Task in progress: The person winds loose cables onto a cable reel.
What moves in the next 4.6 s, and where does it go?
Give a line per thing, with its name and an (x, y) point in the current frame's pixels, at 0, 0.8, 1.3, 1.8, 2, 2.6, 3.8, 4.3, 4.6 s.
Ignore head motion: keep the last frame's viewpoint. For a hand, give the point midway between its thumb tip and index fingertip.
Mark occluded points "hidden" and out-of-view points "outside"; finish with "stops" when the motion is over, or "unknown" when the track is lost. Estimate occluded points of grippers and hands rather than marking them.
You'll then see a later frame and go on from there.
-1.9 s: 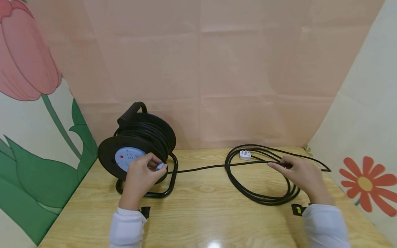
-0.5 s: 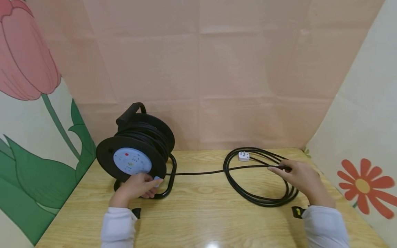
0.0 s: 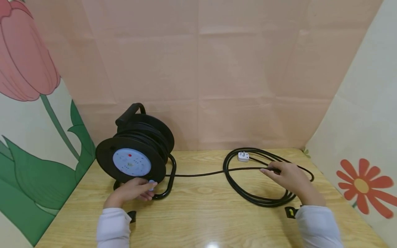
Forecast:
black cable with white plug: (257, 169) (255, 171) (255, 171) (253, 171) (254, 171) (251, 172) (248, 159) (243, 165) (244, 167)
left hand: (165, 188) (151, 190) (141, 187) (137, 184) (136, 184) (133, 183) (124, 176) (114, 168) (111, 164)
right hand: (274, 170) (266, 175) (265, 175) (269, 177) (267, 176) (265, 176) (261, 165) (255, 170) (254, 172)

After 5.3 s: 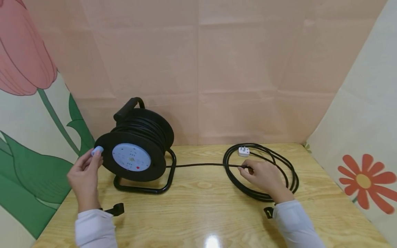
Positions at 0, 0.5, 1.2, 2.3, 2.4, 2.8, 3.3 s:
black cable with white plug: (243, 167) (245, 166) (243, 167) (237, 176) (237, 176) (243, 174) (246, 164)
left hand: (107, 150) (109, 144) (121, 140) (141, 142) (142, 142) (145, 143) (154, 147)
right hand: (251, 170) (253, 169) (251, 170) (244, 179) (244, 180) (250, 179) (256, 166)

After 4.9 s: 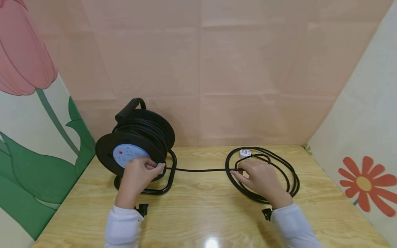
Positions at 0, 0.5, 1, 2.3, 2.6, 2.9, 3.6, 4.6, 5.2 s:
black cable with white plug: hidden (239, 171) (240, 173) (239, 175) (239, 174) (234, 174) (260, 179) stops

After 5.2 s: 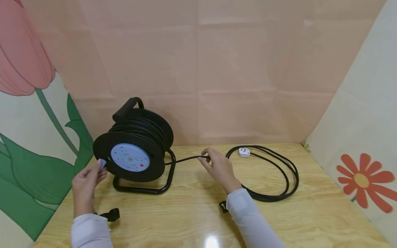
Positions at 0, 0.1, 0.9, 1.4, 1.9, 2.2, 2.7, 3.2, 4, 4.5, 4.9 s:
black cable with white plug: (259, 174) (258, 174) (259, 174) (258, 175) (258, 175) (259, 175) (258, 174) (258, 173) (251, 166) stops
left hand: (112, 163) (111, 162) (107, 156) (105, 152) (107, 149) (107, 148) (110, 145) (111, 144) (112, 143) (124, 140) (132, 141)
right hand: (210, 157) (209, 158) (202, 169) (204, 178) (204, 182) (209, 185) (223, 186) (238, 179) (268, 169) (260, 169) (256, 170)

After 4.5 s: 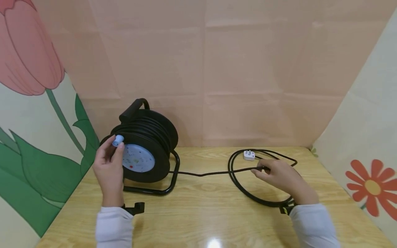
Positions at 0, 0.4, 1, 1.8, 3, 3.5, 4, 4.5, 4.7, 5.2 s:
black cable with white plug: (257, 169) (256, 169) (251, 172) (249, 171) (247, 169) (243, 171) (248, 168) (249, 170) stops
left hand: (129, 140) (137, 141) (148, 143) (158, 147) (171, 160) (174, 167) (174, 173) (173, 180) (173, 182) (170, 184)
right hand: (265, 173) (261, 173) (256, 176) (252, 176) (251, 173) (248, 175) (255, 174) stops

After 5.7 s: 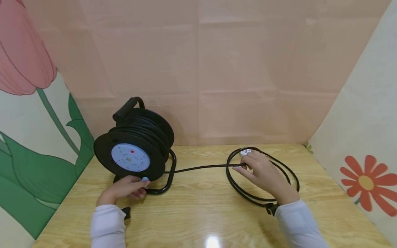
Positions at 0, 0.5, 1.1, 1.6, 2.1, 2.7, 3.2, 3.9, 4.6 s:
black cable with white plug: (242, 165) (242, 169) (241, 164) (243, 162) (244, 163) (241, 160) (239, 159) (235, 158) (225, 155)
left hand: (158, 186) (151, 186) (143, 183) (137, 181) (132, 178) (124, 172) (118, 167) (112, 161) (107, 153)
right hand: (249, 170) (248, 174) (249, 168) (251, 167) (251, 167) (247, 163) (245, 163) (238, 161) (228, 159)

